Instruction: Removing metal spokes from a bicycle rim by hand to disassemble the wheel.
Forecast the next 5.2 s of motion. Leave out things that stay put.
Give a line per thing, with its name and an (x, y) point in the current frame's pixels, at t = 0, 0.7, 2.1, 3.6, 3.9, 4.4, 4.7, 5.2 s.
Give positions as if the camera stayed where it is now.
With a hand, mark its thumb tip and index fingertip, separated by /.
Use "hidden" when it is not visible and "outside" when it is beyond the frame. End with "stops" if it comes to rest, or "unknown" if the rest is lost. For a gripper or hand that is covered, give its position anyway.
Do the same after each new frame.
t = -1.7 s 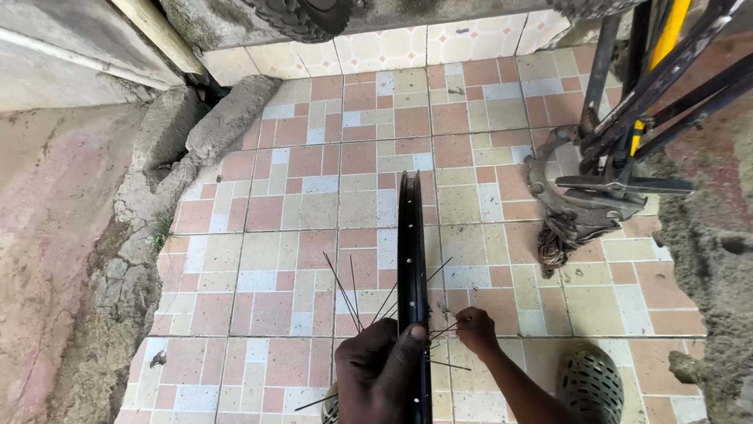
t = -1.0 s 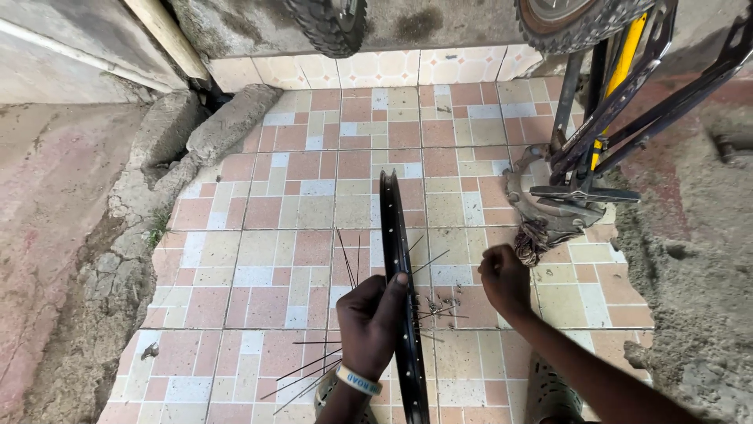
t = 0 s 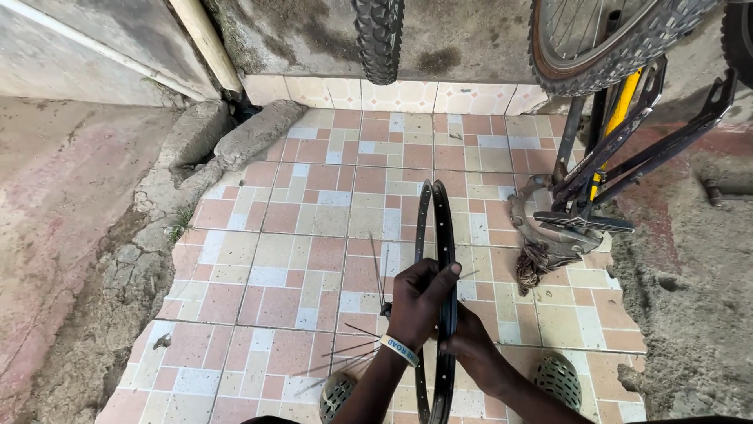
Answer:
black bicycle rim: (437, 306) (438, 293) (454, 331) (448, 331) stops
black wheel hub with loose metal spokes: (398, 313) (405, 307) (355, 250) (456, 278) (468, 278) (489, 289) (465, 263) (496, 270)
left hand: (458, 267)/(433, 292) (398, 336)/(418, 312) (344, 233)/(353, 238) (461, 273)/(471, 264) (463, 275)/(483, 262) (488, 283)/(517, 281) (463, 248)/(474, 263) (480, 285)/(501, 285)
right hand: (442, 345)/(435, 319) (449, 306)/(423, 309) (524, 359)/(525, 376) (469, 272)/(467, 253) (503, 244)/(495, 237) (525, 222)/(520, 225) (513, 254)/(511, 247) (542, 231)/(541, 227)

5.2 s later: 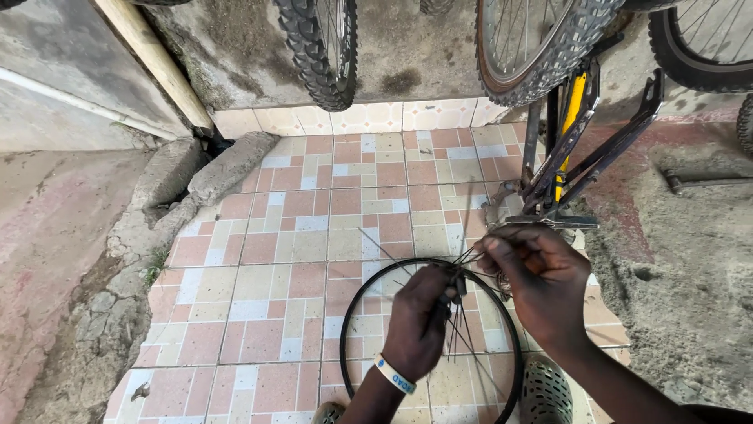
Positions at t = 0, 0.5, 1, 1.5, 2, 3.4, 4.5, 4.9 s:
black wheel hub with loose metal spokes: (453, 286) (429, 278) (457, 300) (434, 296) (419, 296) (468, 272) (477, 283) (484, 287)
left hand: (441, 302)/(459, 300) (406, 267)/(414, 284) (433, 272)/(442, 288) (405, 259)/(416, 275) (392, 251)/(402, 266) (338, 242)/(327, 235) (439, 296)/(427, 293) (407, 330)/(376, 282)
right hand: (491, 243)/(491, 239) (457, 299)/(455, 296) (474, 259)/(473, 274) (526, 245)/(514, 194) (449, 302)/(460, 301) (482, 269)/(474, 267) (512, 278)/(491, 261) (510, 274)/(495, 261)

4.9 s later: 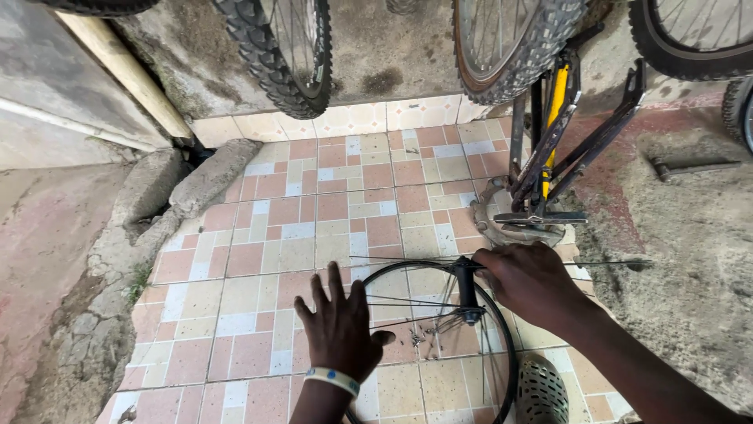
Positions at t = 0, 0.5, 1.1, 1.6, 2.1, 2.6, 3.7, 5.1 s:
black wheel hub with loose metal spokes: (467, 290) (446, 306) (479, 350) (429, 298) (403, 281) (415, 290) (425, 287) (442, 287)
left hand: (392, 337)/(357, 290) (436, 338)/(433, 319) (458, 377)/(465, 356) (433, 325)/(417, 316) (406, 308)/(398, 302) (410, 317)/(407, 303) (423, 308)/(414, 306) (410, 286)/(410, 282)
right hand: (493, 275)/(478, 263) (484, 291)/(476, 296) (445, 274)/(409, 242) (458, 315)/(460, 310) (443, 293)/(433, 282) (457, 325)/(443, 309) (435, 317)/(429, 283) (451, 314)/(446, 287)

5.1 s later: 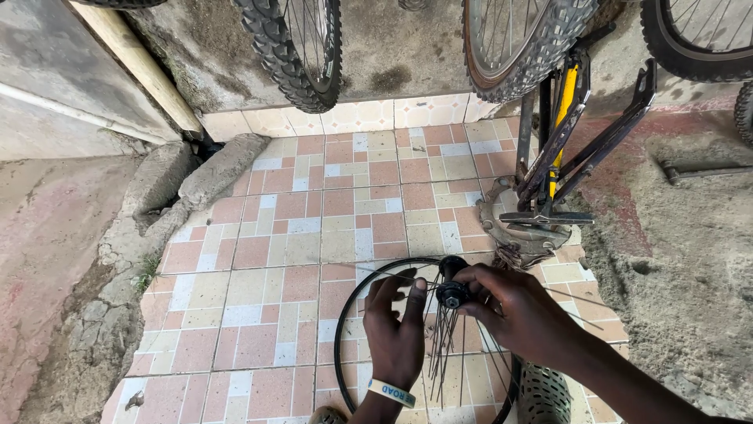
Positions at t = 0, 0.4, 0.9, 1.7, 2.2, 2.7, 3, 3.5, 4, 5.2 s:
black wheel hub with loose metal spokes: (452, 283) (442, 298) (442, 294) (441, 305) (471, 329) (471, 328) (468, 334) (454, 309) (457, 312) (474, 277)
left hand: (421, 281)/(420, 277) (418, 283)/(417, 301) (424, 285)/(420, 304) (427, 286)/(429, 305) (464, 306)/(480, 320) (459, 304)/(474, 320) (463, 310)/(480, 321) (444, 289)/(461, 296) (453, 294)/(472, 300) (436, 283)/(440, 279)
right hand: (460, 310)/(456, 283) (447, 320)/(438, 294) (451, 321)/(453, 300) (512, 271)/(506, 264) (491, 273)/(475, 247) (477, 272)/(489, 239) (480, 278)/(482, 264) (507, 260)/(510, 261) (498, 265)/(498, 262) (517, 247)/(517, 240)

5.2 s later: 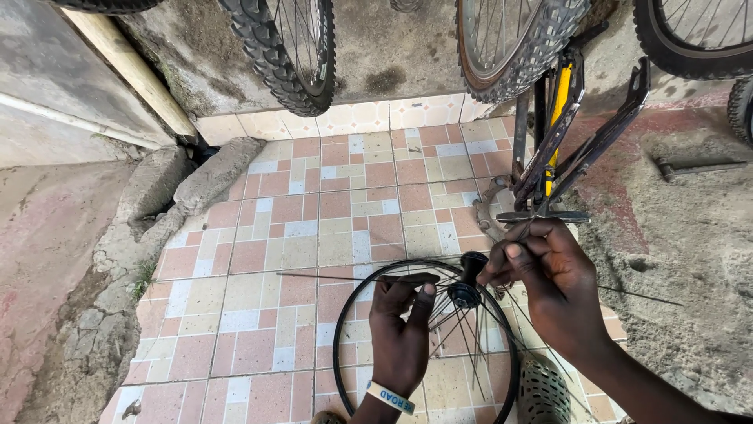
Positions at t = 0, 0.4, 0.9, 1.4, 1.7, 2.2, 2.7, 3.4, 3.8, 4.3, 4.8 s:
black wheel hub with loose metal spokes: (468, 280) (473, 323) (467, 330) (465, 329) (461, 326) (463, 334) (435, 320) (407, 298) (433, 315) (437, 326) (442, 325)
left hand: (431, 287)/(435, 282) (450, 300)/(450, 310) (456, 306)/(455, 320) (458, 307)/(460, 318) (451, 302)/(457, 316) (468, 313)/(465, 316) (431, 308)/(441, 307) (407, 288)/(415, 302) (425, 298)/(436, 309) (436, 301)/(444, 315) (439, 299)/(449, 319)
right hand: (511, 249)/(510, 243) (484, 274)/(469, 260) (465, 292)/(453, 261) (463, 295)/(451, 264) (475, 278)/(473, 258) (467, 286)/(470, 275) (495, 256)/(491, 231) (516, 241)/(510, 231) (492, 360)/(481, 325) (532, 191)/(468, 207) (443, 265)/(438, 257)

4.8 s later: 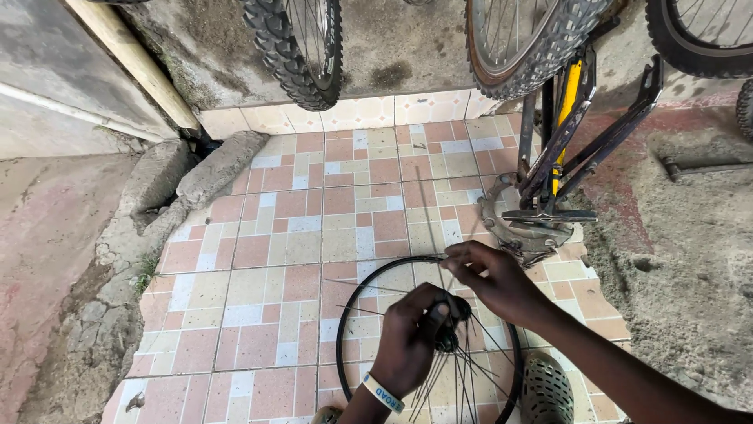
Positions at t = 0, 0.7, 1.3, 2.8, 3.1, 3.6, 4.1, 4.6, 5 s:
black wheel hub with loose metal spokes: (451, 325) (399, 289) (430, 313) (395, 278) (424, 302) (430, 296) (385, 274) (424, 301) (445, 319)
left hand: (448, 299)/(457, 319) (388, 272)/(398, 281) (425, 297)/(429, 304) (384, 270)/(396, 284) (421, 292)/(431, 312) (416, 272)/(424, 287) (358, 262)/(373, 270) (411, 284)/(423, 305) (440, 303)/(447, 318)
right hand: (450, 264)/(445, 255) (451, 304)/(449, 301) (485, 267)/(499, 229) (490, 276)/(495, 281) (537, 207)/(544, 213) (461, 290)/(461, 276) (429, 337)/(418, 323) (459, 256)/(439, 242) (448, 290)/(450, 298)

